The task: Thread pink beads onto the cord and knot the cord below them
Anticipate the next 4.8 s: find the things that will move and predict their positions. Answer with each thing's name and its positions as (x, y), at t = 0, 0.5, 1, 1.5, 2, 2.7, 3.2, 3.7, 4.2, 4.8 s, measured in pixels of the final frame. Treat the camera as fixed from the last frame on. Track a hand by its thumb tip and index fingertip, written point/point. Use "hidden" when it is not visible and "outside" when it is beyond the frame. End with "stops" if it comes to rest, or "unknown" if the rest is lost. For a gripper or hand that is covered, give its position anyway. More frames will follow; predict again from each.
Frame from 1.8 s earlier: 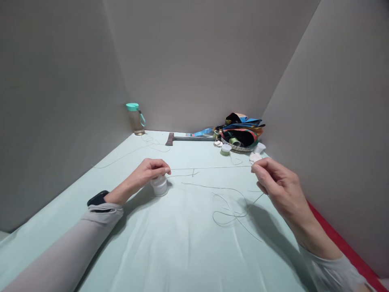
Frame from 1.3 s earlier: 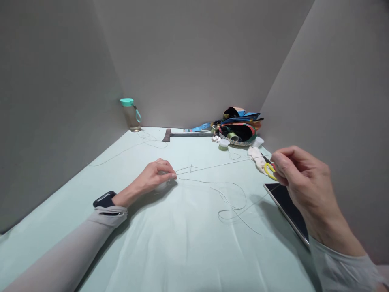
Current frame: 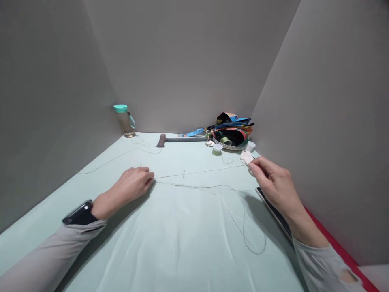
thin pale green cord: (225, 169) (215, 188) (218, 186) (209, 187) (201, 191) (207, 189) (210, 187) (213, 187) (215, 186) (171, 179)
left hand: (152, 178)/(148, 187) (201, 193)/(206, 172) (188, 197)/(187, 205) (166, 196)/(163, 206) (156, 201)/(153, 208) (158, 201)/(157, 210) (156, 191)/(159, 200) (157, 192)/(161, 198) (146, 182)/(146, 170) (147, 182)/(147, 175)
right hand: (250, 165)/(252, 173) (226, 190)/(231, 202) (231, 179)/(236, 189) (232, 177)/(236, 185) (228, 177)/(224, 176) (166, 200)/(164, 204) (174, 190)/(167, 190) (173, 189)/(170, 193) (175, 187)/(173, 192) (179, 176)/(182, 184)

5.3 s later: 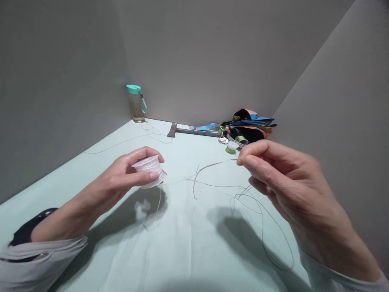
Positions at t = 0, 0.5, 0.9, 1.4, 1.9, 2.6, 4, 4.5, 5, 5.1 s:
thin pale green cord: (234, 182) (242, 185) (258, 199) (251, 213) (250, 222) (231, 212) (171, 271) (207, 258) (203, 256) (208, 251)
white thread spool: (150, 172) (158, 181) (148, 167) (145, 162) hidden hidden (140, 169) stops
left hand: (162, 173)/(161, 164) (162, 173)/(166, 179) (159, 163)/(154, 164) (152, 163)/(144, 160) (180, 167)/(181, 163) (175, 185)/(171, 192) (139, 201)/(139, 208) (136, 202)/(137, 191) (132, 205)/(135, 196) (127, 204)/(129, 196)
right hand: (241, 155)/(241, 167) (258, 118)/(258, 132) (309, 111)/(314, 122) (265, 157)/(267, 167) (231, 177)/(234, 189) (217, 172)/(219, 181) (187, 276)/outside unknown

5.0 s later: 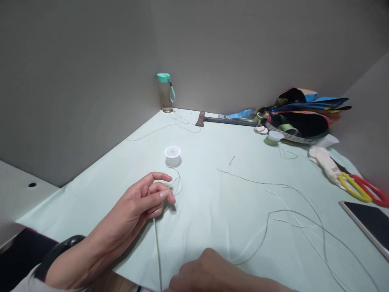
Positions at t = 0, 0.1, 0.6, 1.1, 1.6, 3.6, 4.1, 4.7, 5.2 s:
thin pale green cord: (249, 255) (255, 252) (201, 252) (197, 249) (195, 253) hidden (230, 255) (149, 230) (147, 226)
scissors with yellow and red handles: (357, 185) (357, 185) hidden hidden hidden hidden hidden (209, 211) (194, 202)
left hand: (170, 188)/(171, 181) (165, 187)/(166, 179) (155, 186)/(157, 180) (156, 186)/(158, 184) (163, 181)/(156, 195) unknown
right hand: outside (180, 289)/outside (175, 180)/(164, 174) (163, 190)/(160, 193) (162, 189)/(162, 193) unknown

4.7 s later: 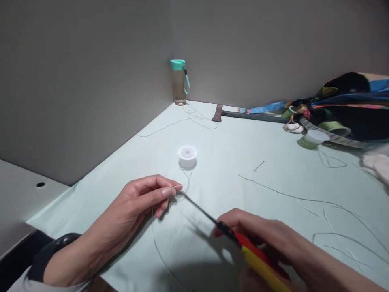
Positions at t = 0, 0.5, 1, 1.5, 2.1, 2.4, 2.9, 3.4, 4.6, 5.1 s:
thin pale green cord: (161, 255) (159, 252) (161, 250) (161, 252) (160, 261) outside outside outside (331, 240) (340, 265)
white thread spool: (187, 157) (187, 157) (187, 157) (187, 157) (187, 157) (187, 157) (187, 157) (187, 157) outside outside
scissors with yellow and red handles: (240, 242) (218, 225) (213, 220) (213, 221) (211, 227) (237, 217) outside hidden outside outside
left hand: (177, 188)/(181, 194) (174, 188)/(177, 196) (174, 187)/(174, 195) (175, 187)/(175, 197) (175, 191)/(174, 200) (175, 187)/(180, 192) unknown
right hand: (232, 277)/(219, 251) (189, 226)/(195, 242) (186, 221)/(194, 240) (192, 223)/(208, 240) (191, 229)/(217, 242) (215, 217)/(218, 210) outside outside outside outside

